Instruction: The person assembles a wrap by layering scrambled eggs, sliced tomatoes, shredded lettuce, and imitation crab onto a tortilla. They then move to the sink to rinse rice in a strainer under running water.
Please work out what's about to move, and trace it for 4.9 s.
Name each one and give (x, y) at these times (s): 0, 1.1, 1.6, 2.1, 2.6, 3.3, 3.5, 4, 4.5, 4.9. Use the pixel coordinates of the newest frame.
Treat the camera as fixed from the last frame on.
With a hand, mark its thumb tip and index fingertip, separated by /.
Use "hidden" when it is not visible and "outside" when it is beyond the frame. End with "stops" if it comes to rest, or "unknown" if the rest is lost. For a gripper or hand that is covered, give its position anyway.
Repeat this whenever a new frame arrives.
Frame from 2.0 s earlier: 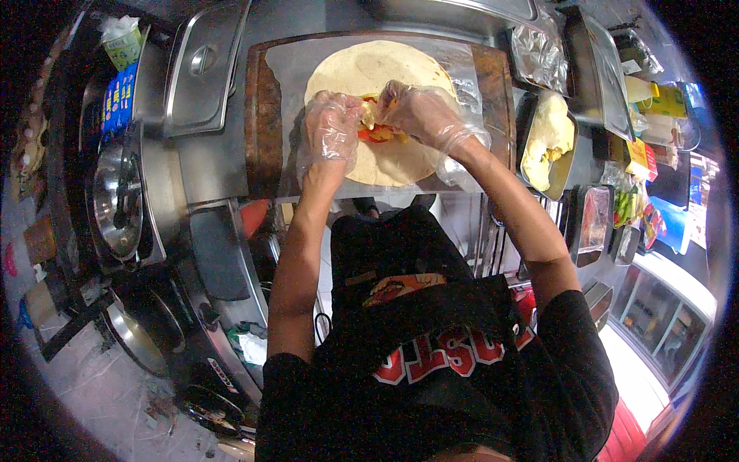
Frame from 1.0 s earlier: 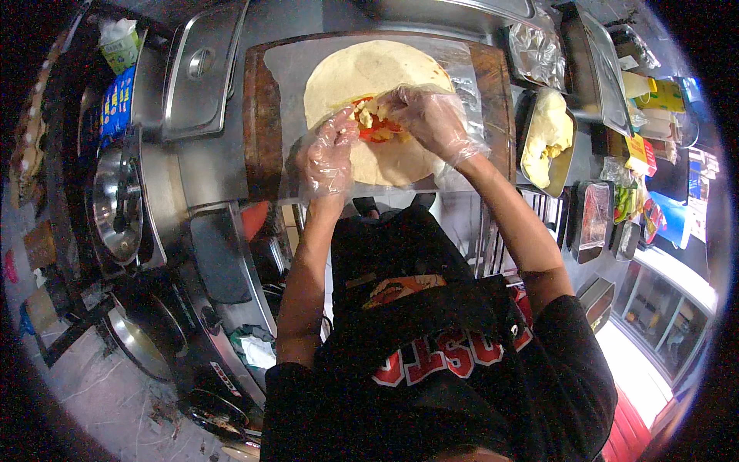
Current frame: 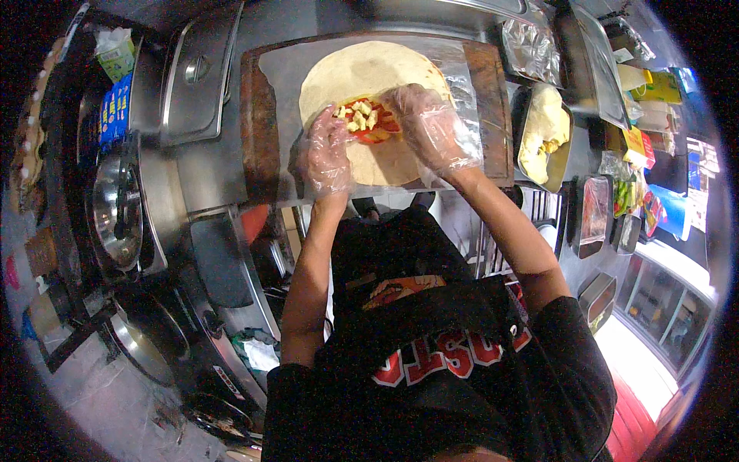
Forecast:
chunk of cooked egg: (533, 165) (533, 165) (533, 165) (533, 165) (535, 156) (564, 166) (552, 161) (482, 142) (452, 117) (456, 118)
left hand: (343, 131)/(333, 112) (310, 125)/(309, 113) (477, 142)/(480, 137) (511, 180)/(515, 164) (518, 180)/(513, 163) (542, 161)/(538, 148) (530, 155)/(524, 143) (453, 139)/(446, 128) (363, 110)/(366, 99) (357, 108)/(359, 103)
right hand: (397, 108)/(391, 99) (439, 141)/(442, 129) (546, 167)/(544, 161) (533, 168)/(534, 167) (527, 170)/(532, 163) (543, 169)/(537, 151) (533, 164)/(527, 147) (463, 142)/(455, 133) (436, 120)/(429, 110) (440, 121)/(434, 111)

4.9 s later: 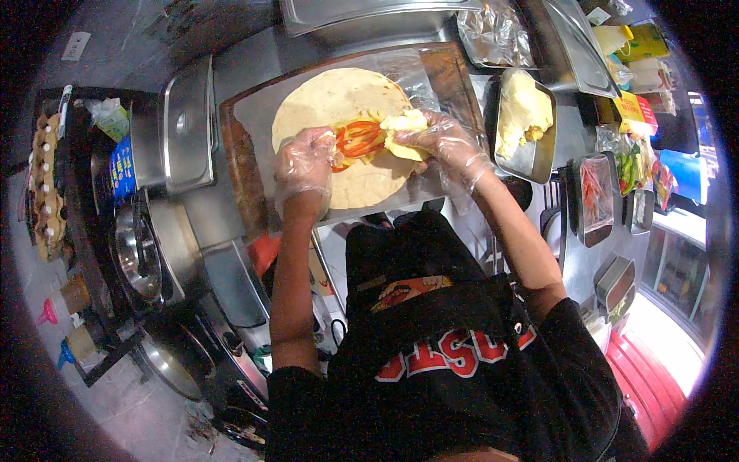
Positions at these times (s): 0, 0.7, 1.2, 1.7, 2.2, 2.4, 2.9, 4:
chunk of cooked egg: (404, 134) (416, 140) (413, 141) (407, 141) (401, 150) (401, 169) (386, 172) (403, 155)
left hand: (322, 139)/(324, 134) (343, 133)/(339, 130) (333, 122)/(332, 120) (337, 128)/(340, 123) (358, 137)/(359, 125) (384, 167)/(380, 151) (357, 168)/(360, 162) (339, 145)/(344, 141)
right hand: (397, 137)/(395, 127) (404, 142)/(404, 133) (399, 145)/(399, 136) (397, 146)/(395, 134) (399, 138)/(393, 135) (394, 154)/(390, 155) (379, 169)/(376, 159) (392, 150)/(389, 143)

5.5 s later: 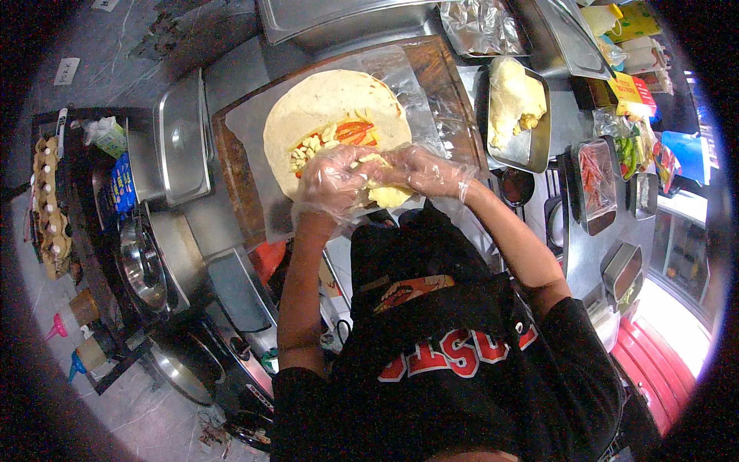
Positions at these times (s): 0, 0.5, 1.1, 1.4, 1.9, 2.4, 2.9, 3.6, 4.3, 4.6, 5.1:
chunk of cooked egg: (383, 182) (394, 178) (381, 149) (375, 140) (374, 139) (388, 135) (387, 144) (391, 168) (404, 169) (402, 166) (395, 147)
left hand: (372, 164)/(370, 157) (360, 172)/(362, 173) (347, 147)/(349, 147) (338, 132)/(334, 137) (330, 127)/(323, 136) (326, 139)/(326, 129) (342, 138)/(342, 127) (372, 167)/(371, 160) (360, 161)/(354, 149) (368, 155)/(365, 152) (365, 123)/(362, 122)
right hand: (377, 176)/(373, 172) (376, 166)/(375, 158) (362, 139)/(365, 131) (356, 130)/(362, 124) (350, 120)/(361, 116) (373, 116)/(369, 119) (389, 147)/(377, 118) (384, 161)/(381, 154) (379, 166)/(377, 155) (378, 160)/(378, 153) (375, 138)/(381, 134)

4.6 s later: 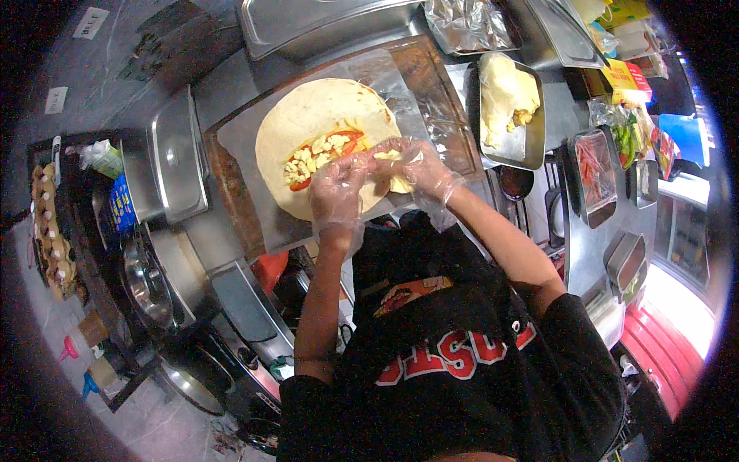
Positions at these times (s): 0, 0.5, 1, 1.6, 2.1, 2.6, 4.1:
chunk of cooked egg: (395, 172) (388, 152) (385, 156) (409, 171) (403, 181) (390, 182) (399, 162)
left hand: (360, 163)/(358, 160) (355, 131)/(352, 130) (357, 124)/(354, 122) (344, 147)/(342, 138) (346, 194)/(348, 175) (376, 177)/(371, 163) (355, 152)/(354, 147)
right hand: (371, 168)/(371, 160) (367, 145)/(373, 140) (367, 145)/(375, 140) (392, 152)/(396, 147) (378, 167)/(381, 156) (382, 180)/(385, 164) (398, 154)/(402, 142)

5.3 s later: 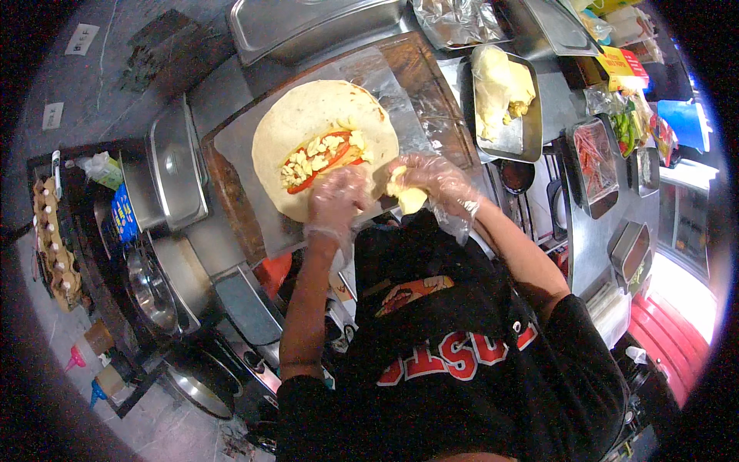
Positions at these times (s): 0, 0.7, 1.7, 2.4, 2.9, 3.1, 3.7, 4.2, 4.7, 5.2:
chunk of cooked egg: (405, 191) (384, 158) (395, 161) (401, 194) (391, 184) (393, 179) (397, 175) (395, 168) (391, 176) (396, 180)
left hand: (357, 180)/(362, 176) (343, 164)/(342, 161) (337, 153)/(340, 140) (388, 184)/(388, 181) (371, 177)/(368, 175) (336, 175)/(335, 159) (334, 157)/(329, 158) (325, 156)/(322, 150) (369, 175)/(373, 173) (377, 183)/(374, 173)
right hand: (398, 178)/(388, 172) (376, 154)/(385, 151) (396, 159)/(392, 139) (388, 197)/(387, 158) (382, 191)/(382, 176) (383, 186)/(382, 175) (386, 180)/(388, 169) (389, 172)/(386, 160) (382, 179)/(381, 162) (383, 182)/(388, 166)

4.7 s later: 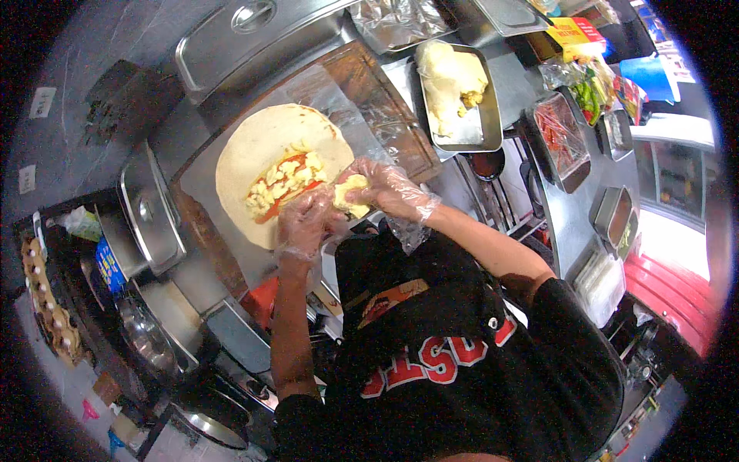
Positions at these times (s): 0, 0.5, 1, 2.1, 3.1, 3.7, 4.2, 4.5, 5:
chunk of cooked egg: (351, 195) (356, 199) (367, 200) (469, 123) stops
left hand: (330, 197)/(334, 194) (339, 204)/(335, 194) (319, 208)/(324, 196) (324, 202)/(321, 193) (291, 163)/(287, 163) (280, 163)/(280, 159) (280, 178)/(278, 167) (303, 172)/(295, 155) (301, 176)/(295, 156)
right hand: (344, 199)/(341, 182) (344, 203)/(348, 185) (366, 197)/(359, 188) (331, 197)/(332, 189) (311, 149)/(312, 142) (311, 153)/(308, 145) (327, 161)/(340, 155) (327, 179)/(341, 174) (331, 180)/(329, 172)

